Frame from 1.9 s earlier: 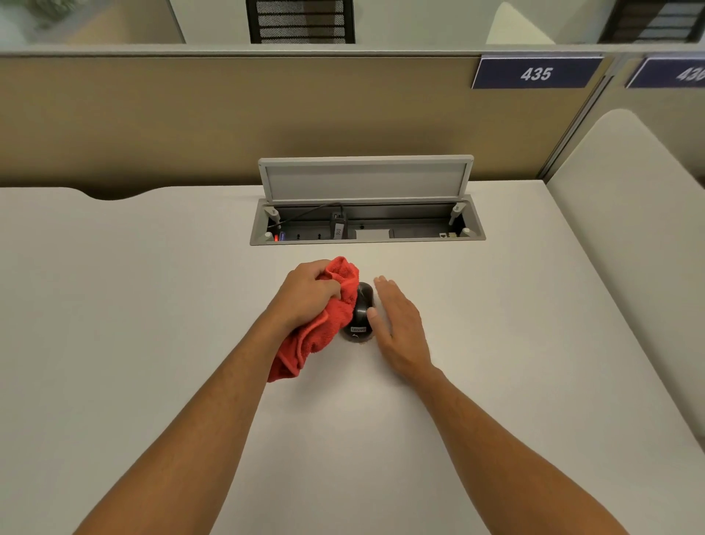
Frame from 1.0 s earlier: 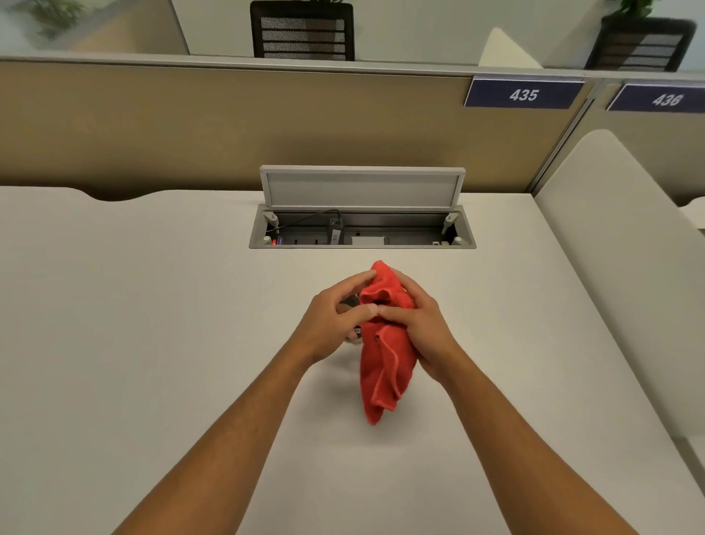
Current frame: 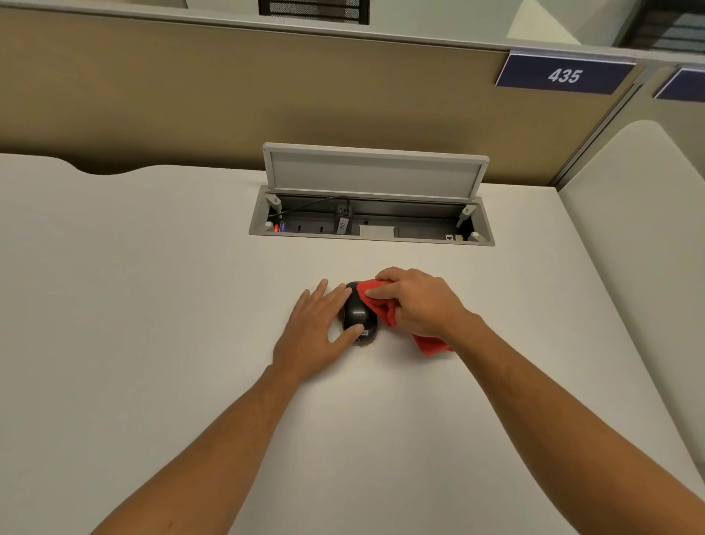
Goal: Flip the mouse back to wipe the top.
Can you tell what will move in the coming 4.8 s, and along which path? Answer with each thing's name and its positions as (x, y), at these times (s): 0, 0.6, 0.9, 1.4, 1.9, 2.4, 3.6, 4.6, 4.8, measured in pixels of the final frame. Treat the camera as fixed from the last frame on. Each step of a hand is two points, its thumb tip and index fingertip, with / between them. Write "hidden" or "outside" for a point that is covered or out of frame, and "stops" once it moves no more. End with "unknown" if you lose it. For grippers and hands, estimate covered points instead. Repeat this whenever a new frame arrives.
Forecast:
red cleaning cloth: (403, 315) (428, 316) (423, 307) (402, 305) (404, 307) (395, 312) (397, 321) (397, 328) (398, 329)
right hand: (386, 307)/(367, 291) (391, 291)/(387, 280) (377, 290)/(374, 279) (373, 289)/(361, 278) (375, 294)/(366, 281) (372, 300)/(353, 282) (363, 302)/(369, 294) (340, 301)/(361, 300) (360, 299)/(366, 300)

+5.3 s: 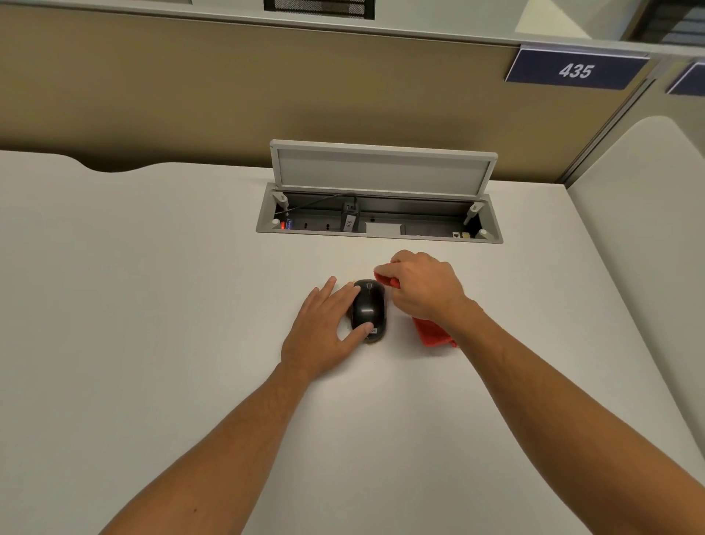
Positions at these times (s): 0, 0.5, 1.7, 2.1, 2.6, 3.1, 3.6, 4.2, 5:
right hand: (388, 281)/(377, 270) (380, 288)/(365, 279) (381, 297)/(367, 282) (379, 298)/(366, 284) (377, 301)/(361, 287) (377, 298)/(364, 282) (380, 301)/(364, 280) (377, 300)/(366, 280) (374, 290)/(369, 279)

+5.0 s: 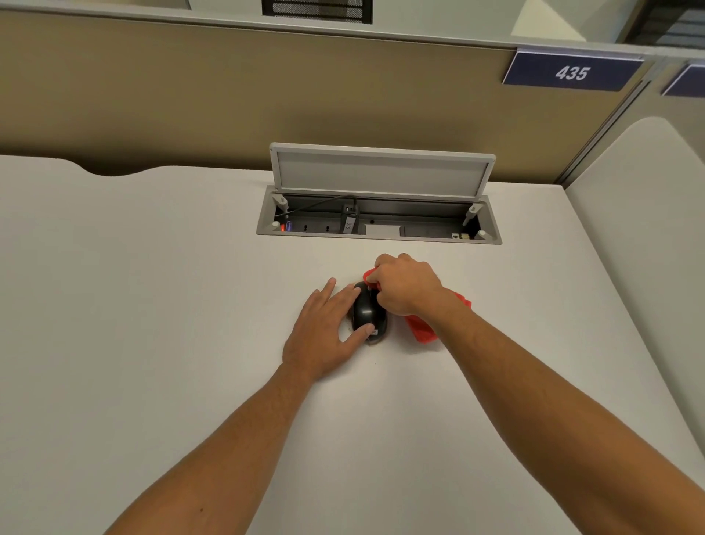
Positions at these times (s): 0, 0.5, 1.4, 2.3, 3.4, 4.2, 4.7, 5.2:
red cleaning cloth: (419, 315) (430, 338) (432, 340) (433, 335) (430, 317) (422, 318) (424, 314) (431, 308)
right hand: (374, 291)/(369, 280) (395, 305)/(380, 296) (395, 302)/(376, 291) (402, 291)/(384, 276) (383, 294)/(379, 279) (376, 307)/(366, 286) (381, 301)/(370, 283) (377, 294)/(374, 281)

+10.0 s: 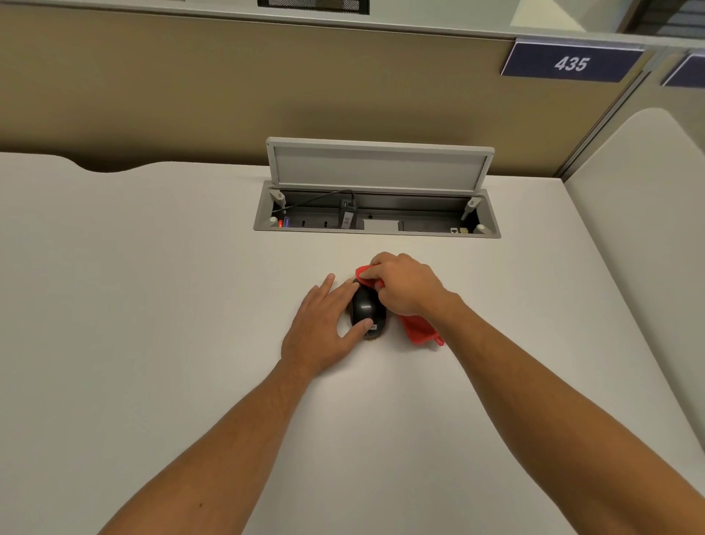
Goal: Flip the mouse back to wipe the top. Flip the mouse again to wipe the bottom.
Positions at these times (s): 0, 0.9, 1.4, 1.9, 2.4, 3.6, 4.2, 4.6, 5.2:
red cleaning cloth: (411, 315) (422, 356) (426, 332) (416, 341) (408, 387) (416, 325) (406, 396) (412, 389) (354, 364)
left hand: (368, 318)/(356, 280) (370, 319)/(356, 281) (369, 319)/(356, 282) (368, 319)/(356, 282) (369, 319)/(355, 282) (368, 319)/(356, 282) (369, 320)/(355, 281) (350, 301)/(340, 268) (379, 327)/(371, 288)
right hand: (376, 284)/(359, 273) (399, 309)/(386, 319) (403, 282)/(383, 267) (391, 297)/(377, 295) (396, 334)/(379, 326) (383, 288)/(380, 287) (393, 339)/(376, 325) (403, 333)/(394, 312) (369, 308)/(350, 292)

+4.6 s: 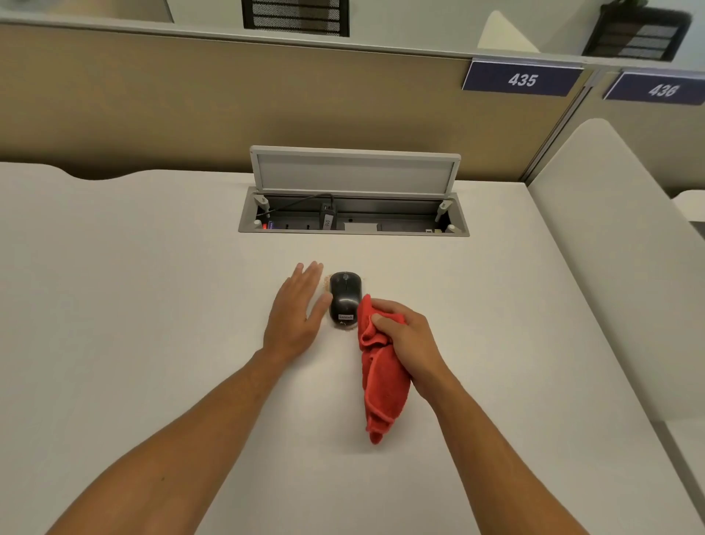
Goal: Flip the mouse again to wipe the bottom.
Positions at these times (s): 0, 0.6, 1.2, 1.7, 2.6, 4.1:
red cleaning cloth: (383, 368) (329, 346) (300, 340) (312, 333) (319, 302) (314, 324)
left hand: (327, 292)/(318, 263) (351, 310)/(344, 277) (318, 299)/(323, 270) (334, 304)/(346, 277) (336, 274)/(341, 281) (329, 292)/(325, 303)
right hand: (375, 318)/(366, 299) (342, 294)/(326, 281) (366, 301)/(370, 280) (355, 306)/(356, 278) stops

